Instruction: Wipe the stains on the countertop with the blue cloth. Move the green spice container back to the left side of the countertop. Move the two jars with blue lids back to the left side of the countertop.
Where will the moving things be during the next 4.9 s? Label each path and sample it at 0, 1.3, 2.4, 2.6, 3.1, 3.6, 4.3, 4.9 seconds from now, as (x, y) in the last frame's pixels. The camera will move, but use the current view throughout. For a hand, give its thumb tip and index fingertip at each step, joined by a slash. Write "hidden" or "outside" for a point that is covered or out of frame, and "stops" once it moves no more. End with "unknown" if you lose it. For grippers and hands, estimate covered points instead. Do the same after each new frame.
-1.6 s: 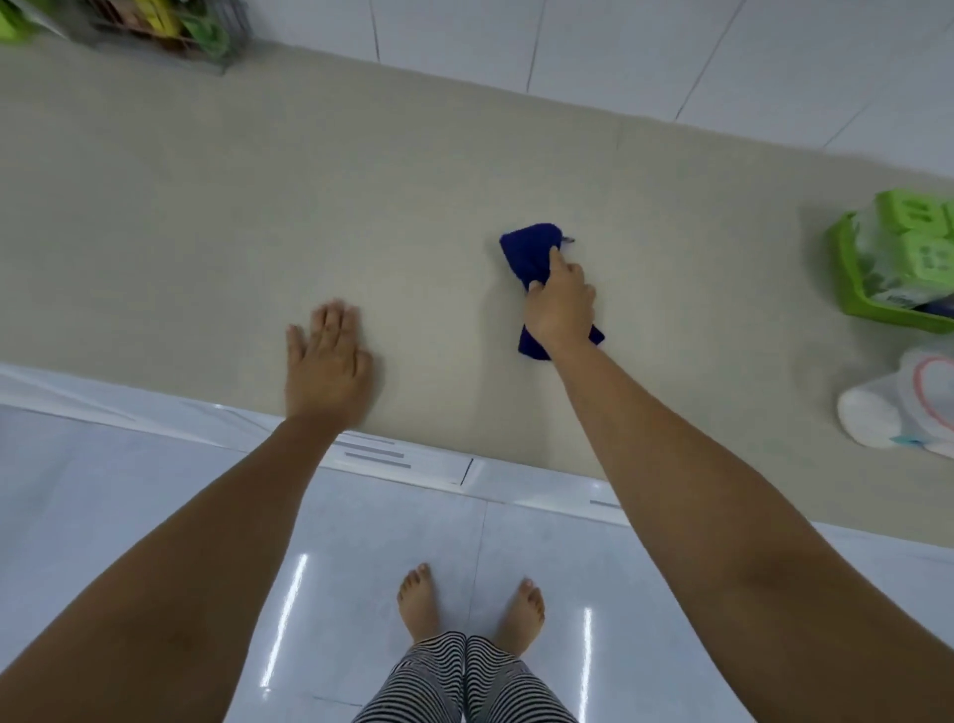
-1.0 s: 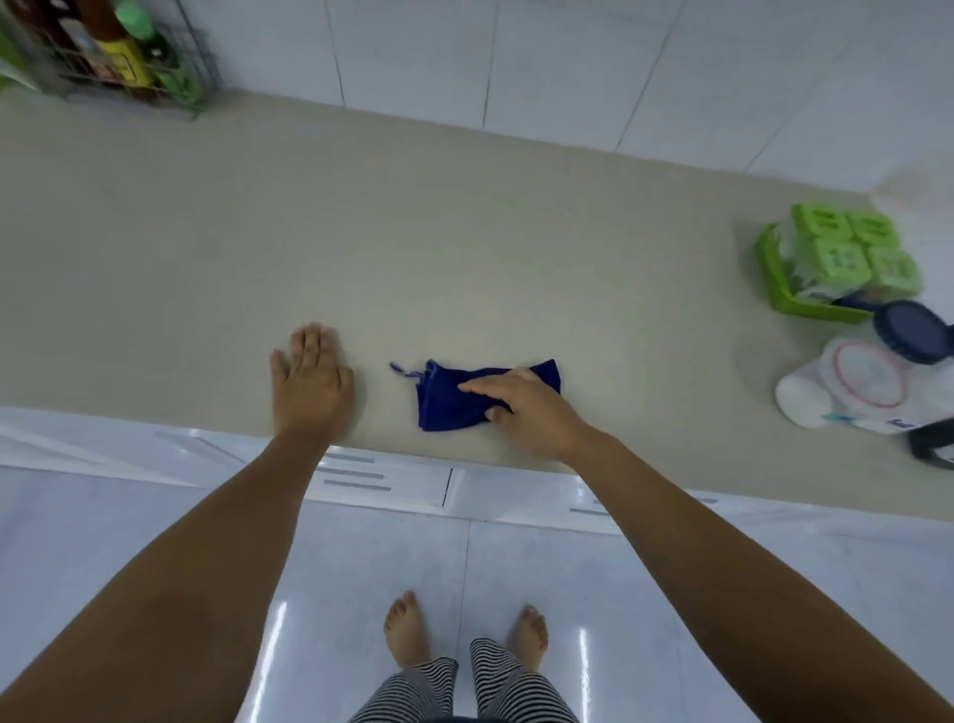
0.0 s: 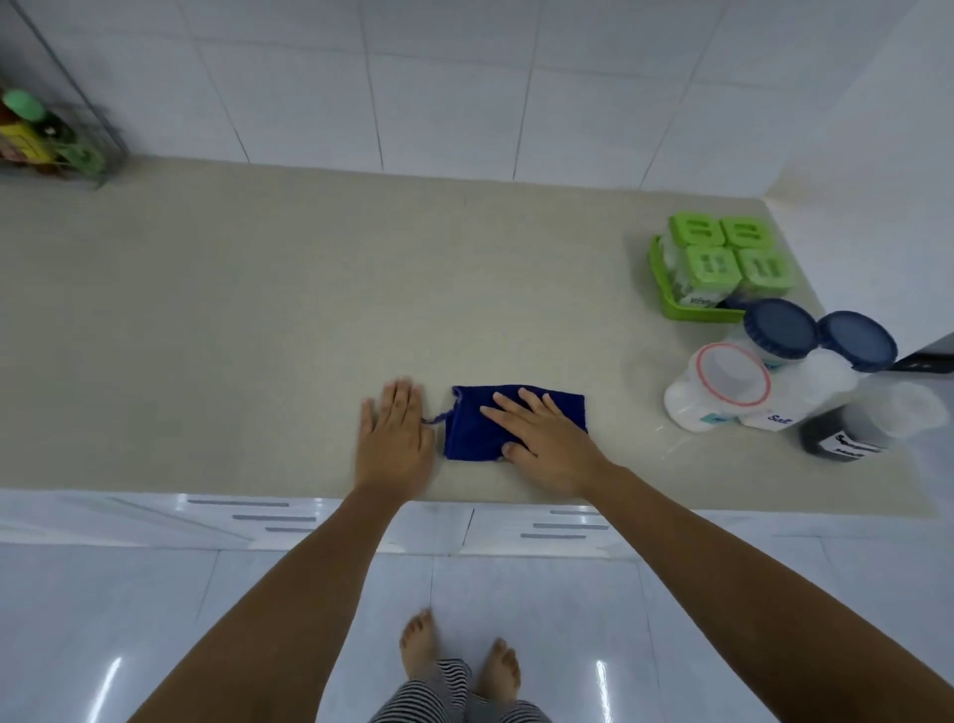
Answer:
dark blue cloth: (514, 423) (515, 385) stops
green spice container set: (721, 267) (710, 274) (546, 228) (471, 218) (358, 198) (356, 194) (341, 192) (341, 192)
left hand: (423, 425)/(414, 383) (712, 253)/(666, 245) (528, 205)/(526, 192) (443, 196)/(442, 182) (316, 168)/(321, 159) (304, 157)/(316, 157) (453, 161)/(429, 130) (787, 317)/(751, 271)
right hand: (504, 440)/(486, 404) (753, 244)/(775, 238) (566, 194)/(572, 190) (481, 182)/(487, 175) (342, 156)/(367, 158) (339, 155)/(361, 154) (568, 174)/(612, 128) (839, 340)/(869, 301)

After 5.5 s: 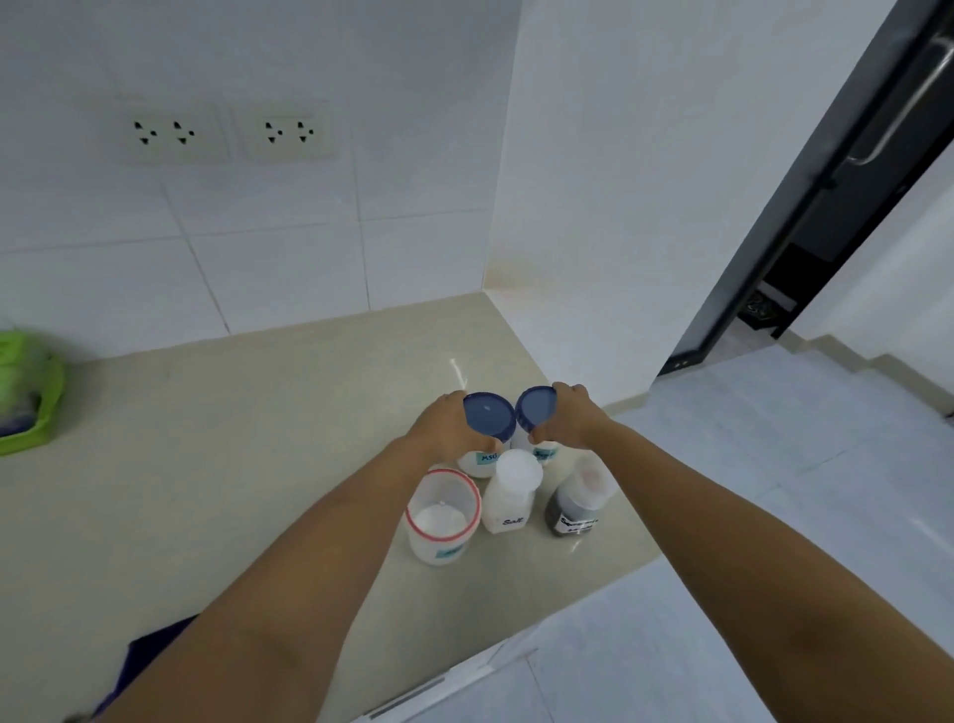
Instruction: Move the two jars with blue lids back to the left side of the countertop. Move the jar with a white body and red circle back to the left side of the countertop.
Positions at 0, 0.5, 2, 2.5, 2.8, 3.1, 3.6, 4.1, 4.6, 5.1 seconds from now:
white jar with blue lid: (486, 429) (330, 406) (104, 344) stops
white sugar jar with blue lid: (538, 420) (420, 394) (170, 334) stops
white jar with red-rimmed lid: (443, 516) (443, 516) (443, 516) (443, 516) (443, 516) (443, 516) (443, 516) (443, 516) (399, 477) (286, 374)
left hand: (501, 447)/(477, 410) (352, 412)/(327, 384) (107, 361)/(85, 329) (109, 355)/(66, 319) (115, 352)/(57, 305) (183, 373)/(151, 331) (320, 492)/(307, 454) (315, 517)/(306, 477) (288, 488)/(279, 452) (198, 411)/(178, 389)
right hand: (530, 439)/(553, 393) (410, 410)/(430, 361) (143, 344)/(181, 298) (135, 344)/(191, 290) (153, 342)/(215, 286) (214, 341)/(279, 291) (364, 497)/(407, 429) (411, 539)/(410, 458) (349, 493)/(388, 416) (239, 380)/(269, 324)

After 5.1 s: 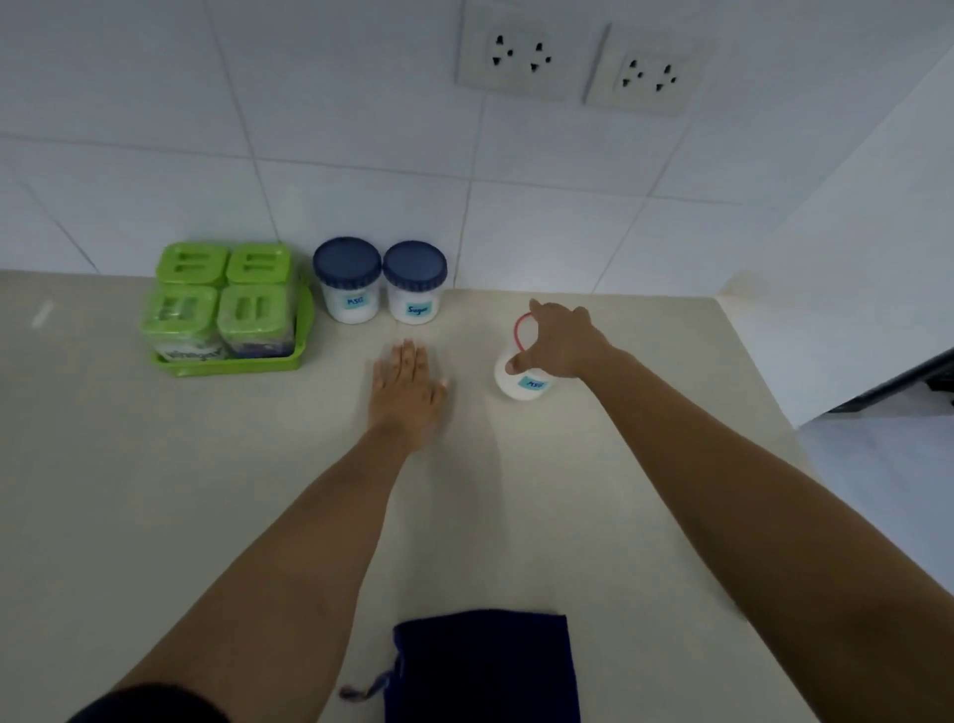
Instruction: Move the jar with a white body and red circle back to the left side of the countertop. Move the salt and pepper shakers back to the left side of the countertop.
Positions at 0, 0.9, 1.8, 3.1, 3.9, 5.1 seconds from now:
white jar with red-rimmed lid: (526, 358) (469, 288) (462, 278) stops
white salt shaker: (890, 652) (890, 652) (890, 652) (866, 638) (590, 370) (546, 268)
dark pepper shaker: outside outside outside outside (709, 390) (589, 262)
left hand: (439, 378)/(416, 345) (428, 370)/(405, 338) (521, 407)/(498, 362) (793, 557)/(751, 487) (582, 348)/(552, 305) (536, 278)/(522, 230)
right hand: (505, 364)/(534, 303) (445, 288)/(467, 243) (687, 391)/(730, 341) (885, 587)/(837, 529) (657, 351)/(630, 312) (583, 279)/(567, 235)

